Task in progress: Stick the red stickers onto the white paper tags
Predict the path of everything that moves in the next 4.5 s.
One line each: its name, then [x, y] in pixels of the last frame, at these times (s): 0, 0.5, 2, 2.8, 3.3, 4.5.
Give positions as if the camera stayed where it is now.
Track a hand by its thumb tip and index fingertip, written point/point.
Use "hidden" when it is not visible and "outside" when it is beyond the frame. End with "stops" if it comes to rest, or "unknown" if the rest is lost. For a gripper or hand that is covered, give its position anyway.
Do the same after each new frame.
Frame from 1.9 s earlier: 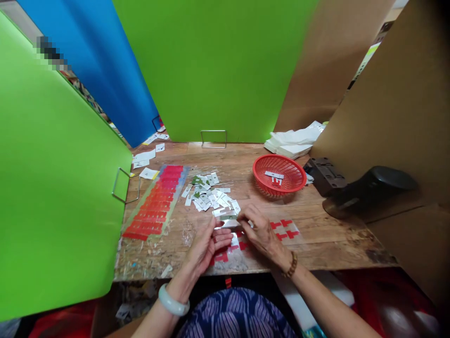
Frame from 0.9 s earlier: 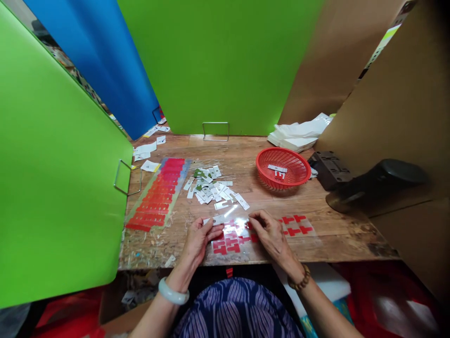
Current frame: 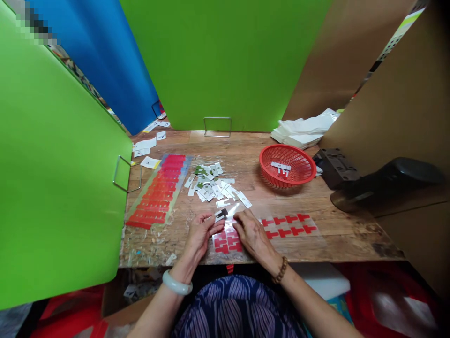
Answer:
white paper tag: [220, 215] [218, 215] [217, 213] [218, 213] [218, 213] [231, 228]
left hand: [217, 216]/[212, 215] [222, 217]/[218, 213] [221, 217]/[218, 212] [221, 217]/[218, 213] [220, 218]/[218, 212] [236, 232]/[233, 222]
right hand: [239, 223]/[234, 222] [239, 221]/[233, 220] [238, 221]/[234, 224] [238, 223]/[235, 224] [237, 225]/[238, 229] [244, 228]/[245, 231]

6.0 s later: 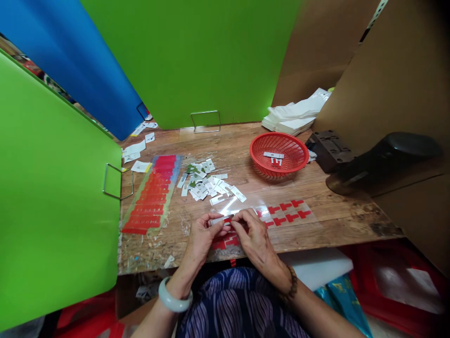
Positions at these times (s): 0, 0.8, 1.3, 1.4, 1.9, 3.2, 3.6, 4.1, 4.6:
right hand: [237, 221]/[234, 227] [234, 220]/[237, 212] [235, 219]/[235, 215] [235, 220]/[235, 217] [239, 217]/[237, 217] [231, 220]/[232, 224] stops

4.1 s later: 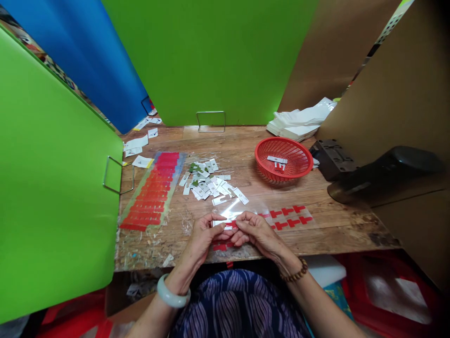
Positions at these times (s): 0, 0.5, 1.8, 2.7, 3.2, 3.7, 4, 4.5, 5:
white paper tag: [224, 224] [223, 224] [222, 229] [232, 235] [282, 163] stops
white paper tag: [241, 196] [241, 196] [241, 196] [241, 196] [241, 196] [240, 195] [238, 203] [211, 214] [216, 216]
red sticker: [231, 224] [230, 223] [231, 227] [242, 237] [283, 168] hidden hidden hidden hidden
left hand: [229, 225]/[225, 219] [228, 223]/[225, 220] [228, 229]/[223, 224] [241, 235]/[236, 230] [230, 223]/[227, 220] [230, 223]/[226, 221] [220, 213]/[226, 220] [211, 214]/[210, 214] [218, 218]/[215, 214]
right hand: [237, 222]/[237, 223] [235, 221]/[237, 225] [256, 205]/[255, 210] [247, 232]/[248, 237] [278, 179]/[275, 182] [246, 200]/[247, 199] [250, 202]/[247, 205] [240, 221]/[237, 223] [236, 228]/[232, 230]

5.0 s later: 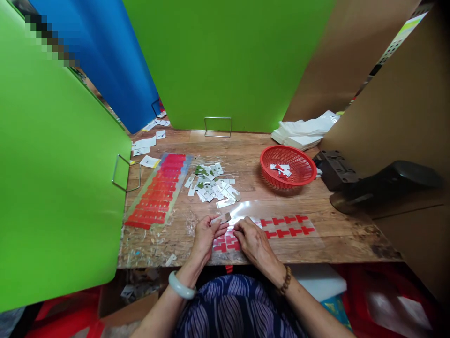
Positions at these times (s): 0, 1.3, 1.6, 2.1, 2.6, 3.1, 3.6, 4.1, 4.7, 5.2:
white paper tag: [220, 219] [221, 220] [222, 219] [226, 224] [234, 228] [237, 227] [239, 226] [241, 225] stops
red sticker: hidden hidden [231, 236] [238, 228] stops
left hand: [222, 220]/[220, 217] [222, 220]/[220, 217] [223, 219]/[220, 217] [227, 224]/[226, 218] [232, 227]/[233, 222] [235, 226]/[234, 222] stops
right hand: [240, 232]/[236, 233] [239, 232]/[237, 237] [239, 237]/[236, 243] [246, 227]/[249, 230] [244, 228]/[245, 232] [245, 228]/[246, 233] [245, 229]/[246, 233] [246, 229]/[246, 234] [245, 228]/[245, 233] [246, 226]/[245, 228]

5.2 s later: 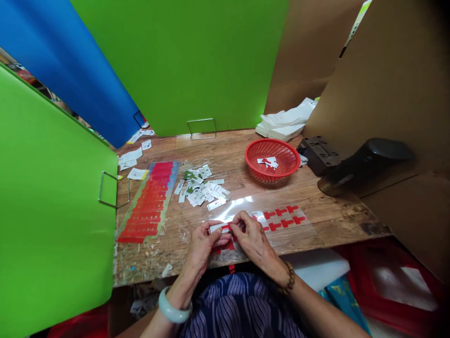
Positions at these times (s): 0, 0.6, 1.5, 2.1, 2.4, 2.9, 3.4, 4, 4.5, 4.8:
white paper tag: [220, 228] [223, 227] [216, 229] [252, 163] [252, 163] [252, 163] [252, 163] hidden hidden hidden
white paper tag: hidden hidden hidden [221, 192] [221, 192] [223, 187] [219, 217] stops
left hand: [226, 227]/[222, 223] [227, 227]/[222, 223] [225, 228]/[221, 224] [220, 224]/[216, 221] [218, 222]/[214, 219] [218, 222]/[215, 218] [219, 223]/[214, 217] [219, 219]/[216, 219] [221, 217]/[218, 214] [220, 218]/[217, 214]
right hand: [235, 225]/[234, 228] [236, 225]/[234, 229] [229, 220]/[230, 228] [250, 185]/[250, 182] [228, 196]/[228, 196] [232, 188]/[232, 191] [228, 218]/[228, 219] [234, 235]/[232, 236] [237, 229]/[233, 232] [236, 228]/[234, 232]

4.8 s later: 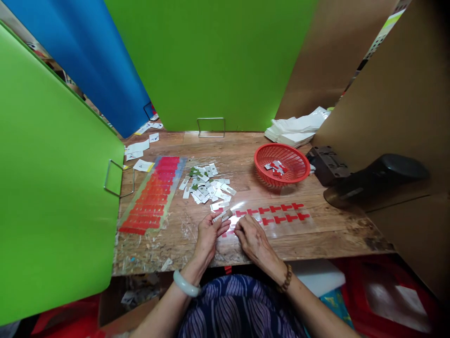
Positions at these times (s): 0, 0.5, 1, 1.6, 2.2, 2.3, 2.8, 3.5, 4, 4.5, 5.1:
white paper tag: [222, 217] [222, 217] [221, 216] [225, 224] [229, 231] [230, 231] [231, 230] [228, 230] stops
left hand: [224, 218]/[221, 214] [224, 218]/[221, 214] [223, 218]/[221, 214] [226, 225]/[227, 219] [233, 231]/[232, 225] [234, 231]/[232, 225] [234, 228]/[233, 225] [235, 230]/[230, 225] [234, 231]/[230, 225] [234, 230]/[229, 225] [237, 231]/[233, 227]
right hand: [240, 230]/[237, 233] [241, 231]/[237, 236] [239, 235]/[238, 239] [247, 230]/[249, 231] [244, 231]/[245, 234] [244, 231]/[245, 234] [244, 230]/[244, 234] [242, 232]/[242, 235] [244, 229]/[242, 233] [242, 228]/[240, 230] [234, 232]/[237, 235]

